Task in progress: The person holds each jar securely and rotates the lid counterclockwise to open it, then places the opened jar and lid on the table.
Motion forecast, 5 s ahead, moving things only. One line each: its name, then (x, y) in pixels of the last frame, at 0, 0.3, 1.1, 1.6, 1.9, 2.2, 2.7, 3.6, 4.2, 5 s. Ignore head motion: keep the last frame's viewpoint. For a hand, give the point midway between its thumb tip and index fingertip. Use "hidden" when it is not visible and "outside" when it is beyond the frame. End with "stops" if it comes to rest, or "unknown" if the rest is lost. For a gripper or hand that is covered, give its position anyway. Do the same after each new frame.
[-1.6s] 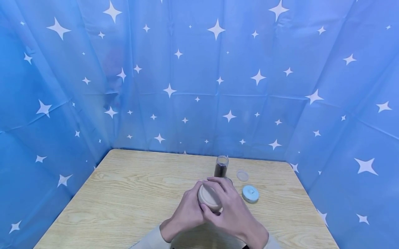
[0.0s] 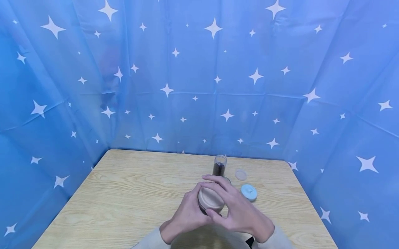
right hand: (208, 197) (205, 193) (204, 194) (205, 195) (206, 196) (209, 202) (211, 206) (208, 198) stops

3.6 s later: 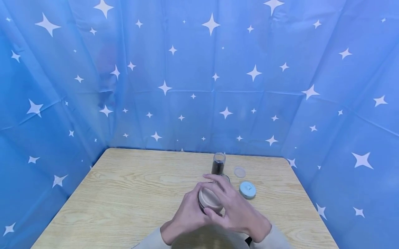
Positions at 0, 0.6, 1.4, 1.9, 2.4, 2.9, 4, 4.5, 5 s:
clear glass jar with dark contents: (203, 209) hidden hidden (203, 207) (203, 202) (202, 196) (199, 197) (201, 201) (201, 205)
round beige lid: (210, 198) (207, 195) (207, 196) (211, 197) (215, 195) (226, 195) (223, 214) stops
left hand: (220, 200) (219, 199) (219, 197) (222, 201) (219, 201) (214, 196) (210, 197) (212, 203) (211, 206)
right hand: (207, 196) (204, 191) (206, 194) (210, 197) (213, 193) (223, 191) (223, 218) (223, 217) (226, 216)

